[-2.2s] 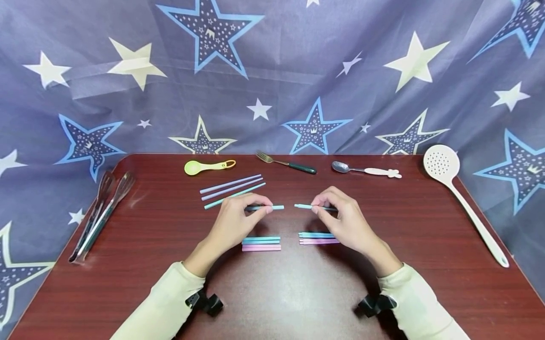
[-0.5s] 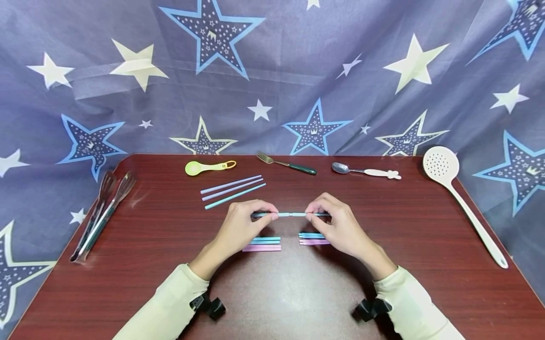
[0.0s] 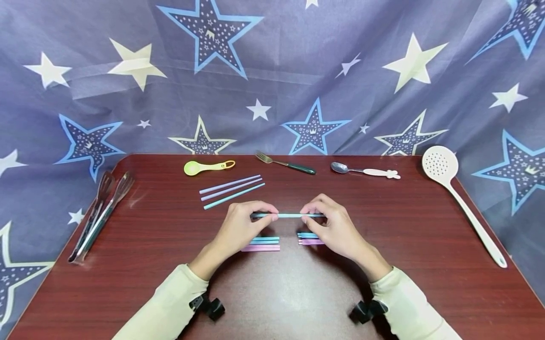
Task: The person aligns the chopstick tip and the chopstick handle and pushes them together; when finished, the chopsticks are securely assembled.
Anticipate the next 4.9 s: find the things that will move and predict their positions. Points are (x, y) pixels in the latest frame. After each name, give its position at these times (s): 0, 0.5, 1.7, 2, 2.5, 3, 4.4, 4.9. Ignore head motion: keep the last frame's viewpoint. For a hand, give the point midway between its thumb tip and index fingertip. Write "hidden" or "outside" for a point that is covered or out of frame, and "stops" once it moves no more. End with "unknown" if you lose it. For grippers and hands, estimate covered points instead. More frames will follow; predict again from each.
teal chopstick handle: (272, 215) (269, 215) (248, 215) (233, 210) (222, 207) stops
teal chopstick tip: (308, 215) (307, 215) (286, 211) (269, 205) (254, 198) (253, 192) stops
left hand: (272, 214) (270, 214) (246, 214) (232, 209) (221, 205) (222, 204) (260, 238) (261, 238)
right hand: (296, 216) (298, 215) (309, 216) (310, 227) (308, 234) stops

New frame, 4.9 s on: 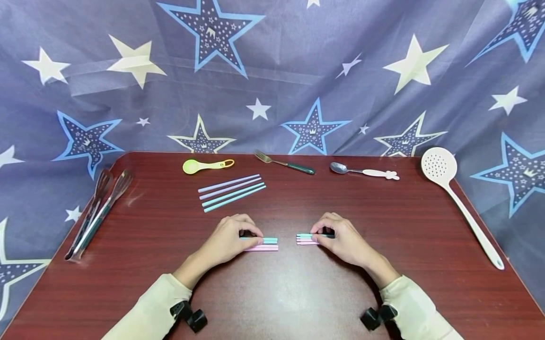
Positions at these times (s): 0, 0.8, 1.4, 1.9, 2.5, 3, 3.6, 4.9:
teal chopstick handle: (259, 239) (257, 236) (254, 228) (254, 225) (257, 212) (263, 214) (266, 217) (267, 221)
teal chopstick tip: (315, 235) (316, 234) (317, 232) (320, 227) (317, 213) (313, 211) (308, 216) (304, 220)
left hand: (259, 238) (258, 235) (253, 227) (253, 224) (256, 212) (263, 213) (264, 216) (266, 222)
right hand: (306, 235) (307, 234) (308, 232) (311, 227) (308, 214) (303, 211) (297, 216) (294, 221)

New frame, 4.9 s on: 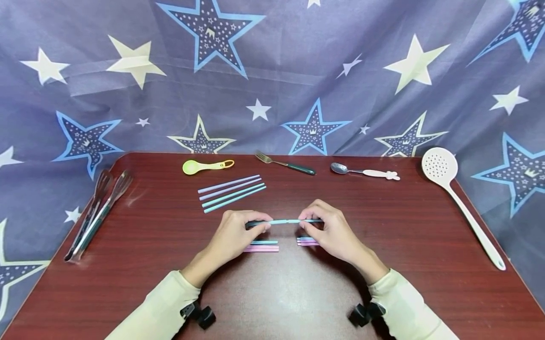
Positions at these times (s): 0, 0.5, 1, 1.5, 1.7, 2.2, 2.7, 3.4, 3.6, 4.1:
teal chopstick handle: (267, 222) (269, 224) (270, 225) (270, 228) (266, 225) (235, 213) (229, 207) (227, 208) stops
teal chopstick tip: (305, 221) (305, 221) (305, 222) (304, 225) (303, 225) (271, 207) (261, 199) (257, 197) stops
left hand: (267, 223) (269, 225) (270, 227) (270, 230) (265, 226) (238, 212) (228, 206) (226, 208) (226, 208) (236, 210)
right hand: (295, 222) (295, 222) (294, 224) (292, 227) (293, 226) (312, 228) (308, 238) stops

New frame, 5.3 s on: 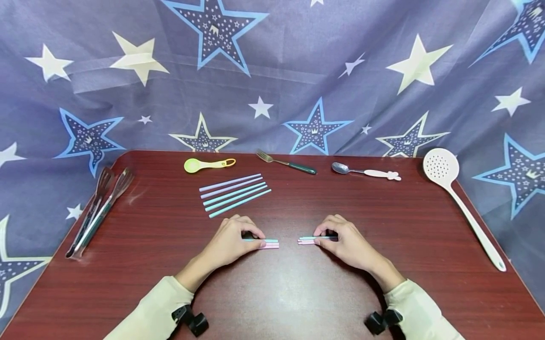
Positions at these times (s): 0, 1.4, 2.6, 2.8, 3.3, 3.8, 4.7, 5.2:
teal chopstick handle: (260, 240) (257, 221) (266, 218) (268, 219) stops
teal chopstick tip: (318, 237) (321, 218) (309, 218) stops
left hand: (261, 241) (258, 220) (267, 217) (268, 218) (269, 220) stops
right hand: (309, 238) (312, 219) (300, 220) (298, 221) stops

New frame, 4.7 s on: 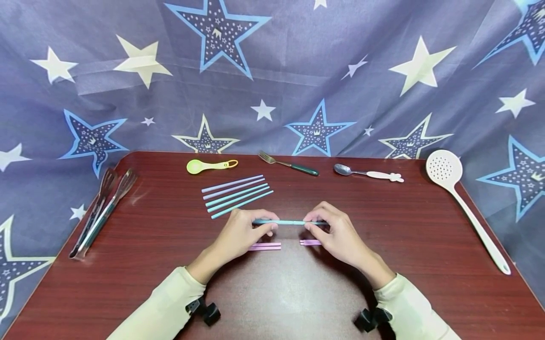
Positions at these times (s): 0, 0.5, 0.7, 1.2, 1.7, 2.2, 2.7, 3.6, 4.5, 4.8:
teal chopstick handle: (272, 222) (273, 223) (273, 223) (273, 222) (273, 219) (258, 218) (243, 211) (234, 214) stops
teal chopstick tip: (309, 223) (309, 224) (309, 224) (309, 223) (311, 221) (297, 215) (278, 203) (267, 202) stops
left hand: (273, 223) (273, 225) (274, 225) (274, 224) (268, 221) (250, 219) (236, 210) (227, 215) (224, 215) (234, 217)
right hand: (299, 224) (299, 226) (299, 225) (299, 224) (303, 222) (314, 219) (311, 234) (308, 240) stops

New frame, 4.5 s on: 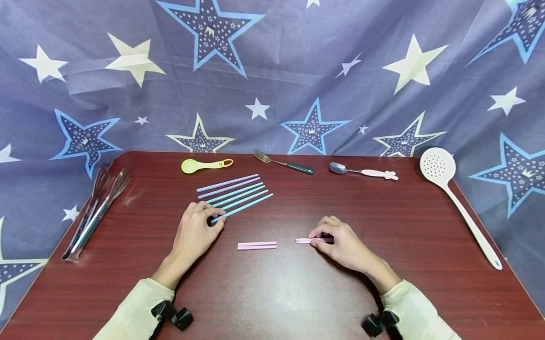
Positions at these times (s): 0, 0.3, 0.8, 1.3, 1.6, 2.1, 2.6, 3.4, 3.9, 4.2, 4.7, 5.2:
pink chopstick handle: (257, 243) (257, 243) (257, 243) (257, 243) (256, 244) (256, 244) (256, 242) (254, 221) (261, 210) (265, 211) (267, 213) (269, 217)
pink chopstick tip: (315, 239) (315, 239) (315, 239) (315, 239) (315, 240) (315, 239) (316, 238) (324, 223) (321, 212) (318, 212) (314, 215) (310, 218)
left hand: (219, 215) (229, 216) (257, 243) (257, 244) (257, 244) (257, 244) (257, 242) (253, 220) (260, 210) (264, 210) (266, 213) (269, 217)
right hand: (304, 240) (304, 240) (305, 241) (305, 240) (305, 240) (305, 239) (305, 238) (313, 223) (310, 213) (306, 212) (303, 215) (299, 218)

